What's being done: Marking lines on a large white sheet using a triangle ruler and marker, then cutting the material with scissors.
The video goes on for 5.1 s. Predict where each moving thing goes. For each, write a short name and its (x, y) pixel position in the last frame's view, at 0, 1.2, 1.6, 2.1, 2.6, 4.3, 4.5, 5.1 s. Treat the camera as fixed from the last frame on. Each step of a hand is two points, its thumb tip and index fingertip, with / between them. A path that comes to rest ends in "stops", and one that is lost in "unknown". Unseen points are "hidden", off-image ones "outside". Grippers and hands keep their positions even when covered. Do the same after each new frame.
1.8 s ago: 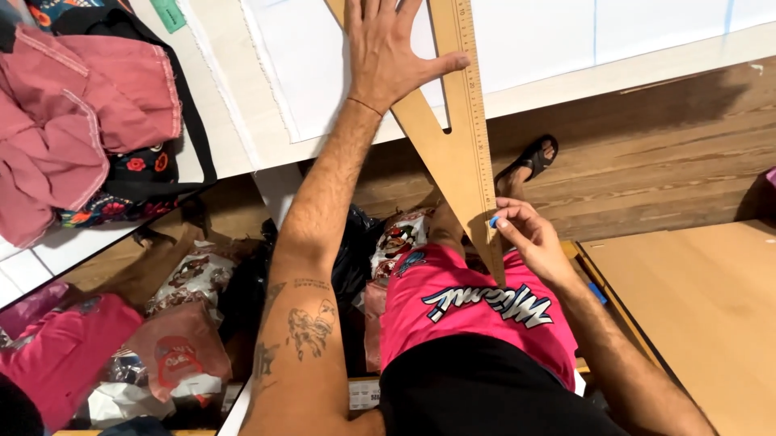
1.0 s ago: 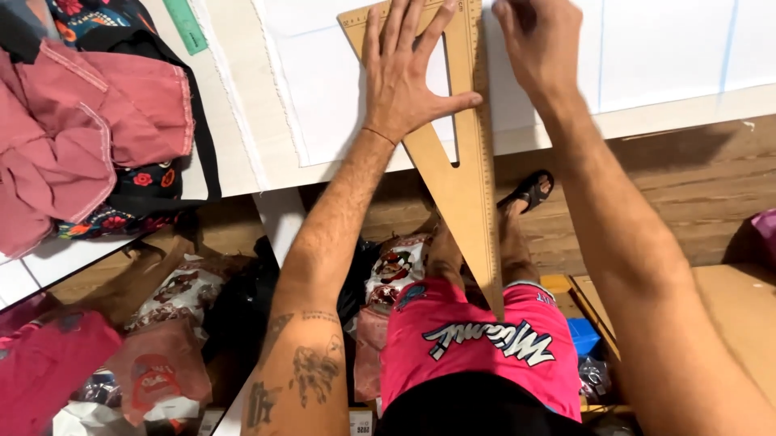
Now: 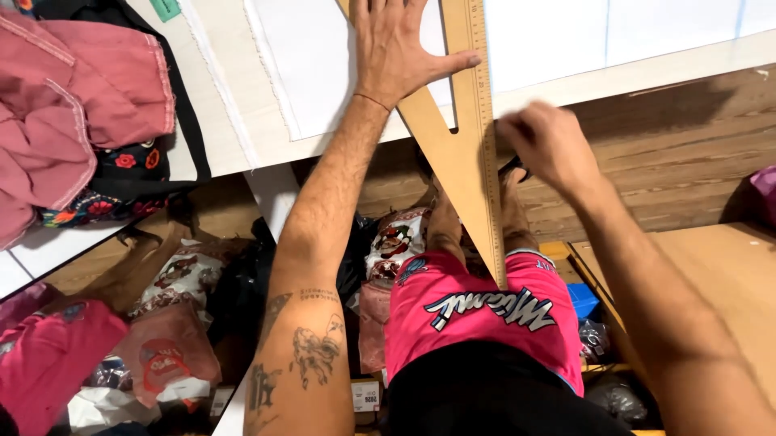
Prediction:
wooden triangle ruler: (451, 133) (350, 150) (354, 145) (352, 146) (351, 146) (354, 152) (354, 151) (341, 163)
small blue marking chalk: hidden (401, 234) (407, 230) (403, 230) (401, 230) hidden hidden (430, 241)
left hand: (481, 61)/outside (379, 80)/outside (380, 78)/outside (378, 79)/outside (378, 79)/outside (385, 78)/(329, 1) (381, 75)/(326, 3) (344, 84)/(261, 35)
right hand: (501, 126)/(503, 131) (409, 229)/(405, 231) stops

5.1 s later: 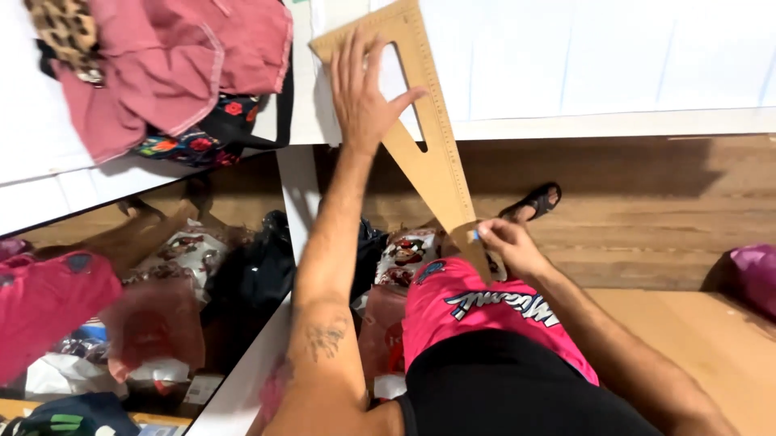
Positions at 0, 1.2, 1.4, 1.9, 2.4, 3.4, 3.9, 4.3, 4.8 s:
wooden triangle ruler: (423, 150) outside outside outside outside stops
small blue marking chalk: (477, 234) (700, 172) (757, 80) outside outside stops
left hand: (428, 92)/(377, 39) (468, 48)/outside outside outside (511, 21)/outside (512, 25)/outside (515, 26)/outside (530, 40)/outside (664, 66)/(625, 38)
right hand: (482, 227)/(479, 231) (700, 170)/(698, 162) (749, 82)/(745, 70) outside (655, 159)/(637, 160) (663, 185)/(648, 211) (739, 144)/(721, 160) outside outside

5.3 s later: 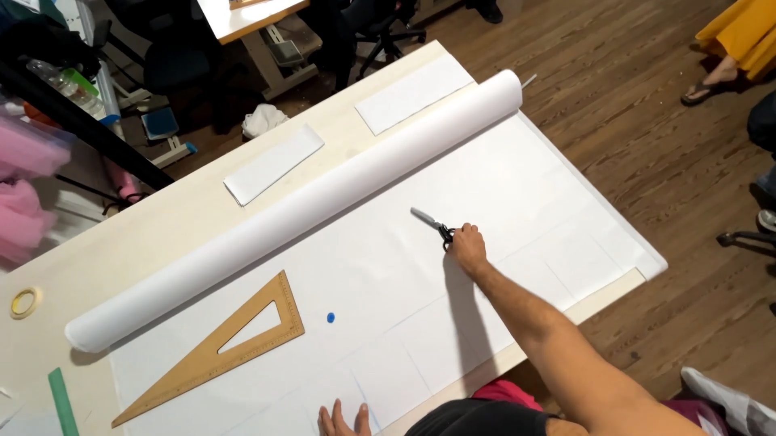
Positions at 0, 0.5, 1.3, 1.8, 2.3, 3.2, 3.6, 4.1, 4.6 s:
black-handled scissors: (438, 226) (547, 299) (693, 296) (685, 290) (678, 286) (674, 283) (672, 277) (668, 273) (661, 263)
left hand: (362, 405)/(335, 404) (355, 391)/(335, 378) (639, 303)/(625, 295) (629, 281)/(623, 279) (628, 277)/(624, 282) (628, 272)/(630, 278) stops
right hand: (452, 245)/(457, 238) (532, 320)/(544, 318) (688, 320)/(704, 339) (674, 314)/(697, 329) (668, 311)/(695, 326) (662, 309)/(693, 327) (659, 302)/(693, 317) (654, 296)/(684, 309) (646, 284)/(677, 299)

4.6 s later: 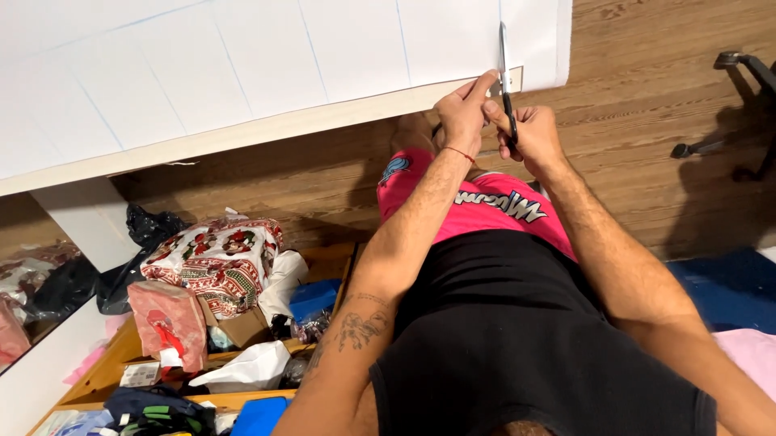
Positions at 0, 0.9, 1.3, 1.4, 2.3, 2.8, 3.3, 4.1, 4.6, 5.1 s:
black-handled scissors: (506, 85) (509, 47) (507, 23) (507, 19) outside outside outside outside outside outside
left hand: (494, 71)/(494, 76) (484, 82)/(488, 84) (484, 76)/(488, 78) (486, 76)/(487, 80) (492, 87)/(492, 89) (517, 4)/outside outside outside outside outside
right hand: (485, 103)/(505, 137) (486, 66)/(504, 99) (485, 46)/(506, 80) (483, 42)/(505, 76) (503, 19)/(525, 64) outside outside outside outside outside

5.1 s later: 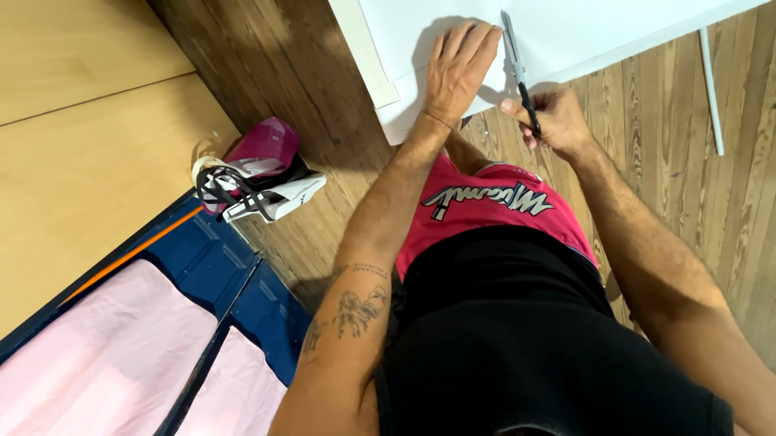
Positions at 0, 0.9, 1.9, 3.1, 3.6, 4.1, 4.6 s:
black-handled scissors: (519, 73) (498, 33) outside outside outside outside outside
left hand: (490, 40)/(495, 30) (479, 31)/(483, 17) outside outside outside outside outside
right hand: (503, 107)/(515, 120) (479, 63)/(504, 91) outside/(480, 3) outside outside outside outside

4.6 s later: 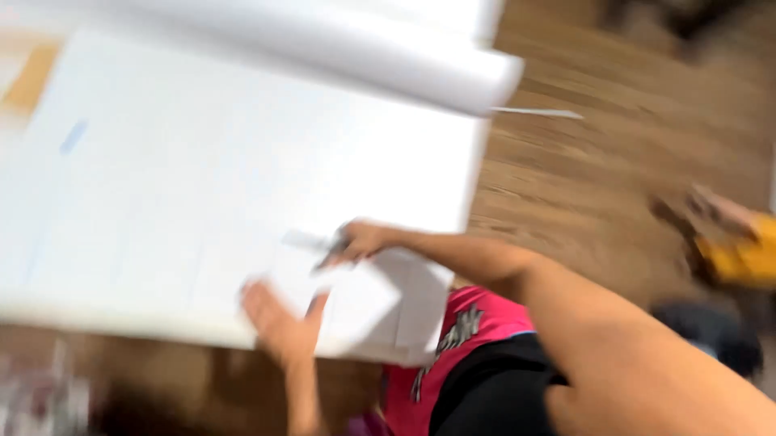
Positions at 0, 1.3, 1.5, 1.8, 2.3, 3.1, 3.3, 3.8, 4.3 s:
black-handled scissors: (325, 246) (319, 262) (319, 261) (318, 261) (316, 261) (315, 262) (318, 261) (346, 260) (365, 238)
left hand: (324, 296)/(260, 286) (327, 315)/(260, 297) (327, 315)/(260, 298) (327, 315)/(260, 298) (325, 317)/(257, 297) (326, 316)/(257, 298) (326, 316)/(258, 297) (321, 323)/(248, 303) (293, 348)/(247, 331)
right hand: (328, 264)/(327, 265) (320, 283)/(343, 271) (320, 283)/(342, 271) (319, 283)/(342, 271) (318, 283)/(340, 271) (318, 284)/(341, 273) (318, 285)/(342, 272) (365, 289)/(374, 262) (368, 280)/(384, 242)

